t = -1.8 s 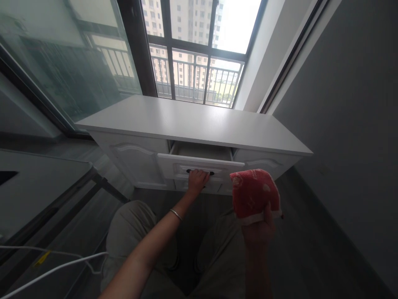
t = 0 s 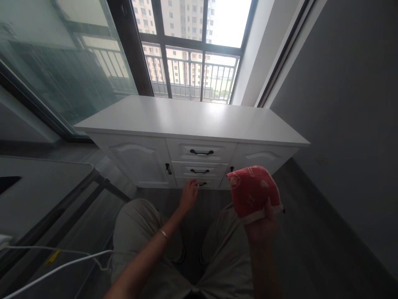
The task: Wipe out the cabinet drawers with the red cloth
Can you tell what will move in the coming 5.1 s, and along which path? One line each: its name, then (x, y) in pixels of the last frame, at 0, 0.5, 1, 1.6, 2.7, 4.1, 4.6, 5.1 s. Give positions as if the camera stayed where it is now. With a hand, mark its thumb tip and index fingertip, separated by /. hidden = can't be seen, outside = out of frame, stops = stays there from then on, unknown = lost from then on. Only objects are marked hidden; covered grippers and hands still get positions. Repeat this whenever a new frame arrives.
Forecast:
red patterned cloth: (254, 193) (248, 190) (253, 194) (262, 196) (250, 196) hidden hidden (181, 192)
white drawer with black handle: (200, 170) (200, 170) (200, 170) (201, 169) (198, 196) stops
left hand: (196, 188)/(198, 186) (182, 217)/(184, 225) (198, 190)/(198, 189) (204, 181)/(204, 173) (202, 214)/(203, 204) (200, 220)/(204, 209) stops
right hand: (267, 200)/(264, 190) (261, 195)/(259, 186) (265, 200)/(262, 191) (275, 204)/(271, 193) (262, 201)/(256, 191) unknown

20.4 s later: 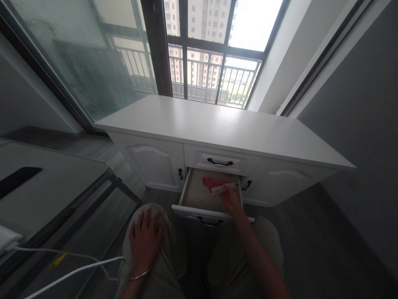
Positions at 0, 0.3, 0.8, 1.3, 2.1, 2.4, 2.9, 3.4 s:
red patterned cloth: (216, 184) (270, 212) (265, 215) stops
white drawer with black handle: (211, 215) (211, 215) (211, 215) (211, 215) (210, 215) (210, 207) (212, 187) (212, 179)
left hand: (158, 225)/(158, 214) (157, 226)/(157, 216) (157, 227)/(157, 217) (183, 231)/(185, 223) (218, 228)/(217, 225) (214, 222)/(218, 216) (214, 200)/(217, 194) (215, 190)/(218, 183)
right hand: (223, 186)/(225, 185) (282, 217)/(277, 210) (273, 224)/(274, 215) (271, 224)/(273, 214) stops

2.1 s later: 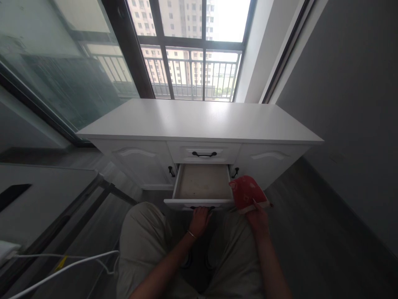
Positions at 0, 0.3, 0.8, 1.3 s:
white drawer with black handle: (202, 203) (202, 197) (203, 179) (203, 172)
left hand: (210, 214)/(210, 211) (207, 210)/(210, 204) (206, 190)/(209, 185) (206, 181)/(209, 175)

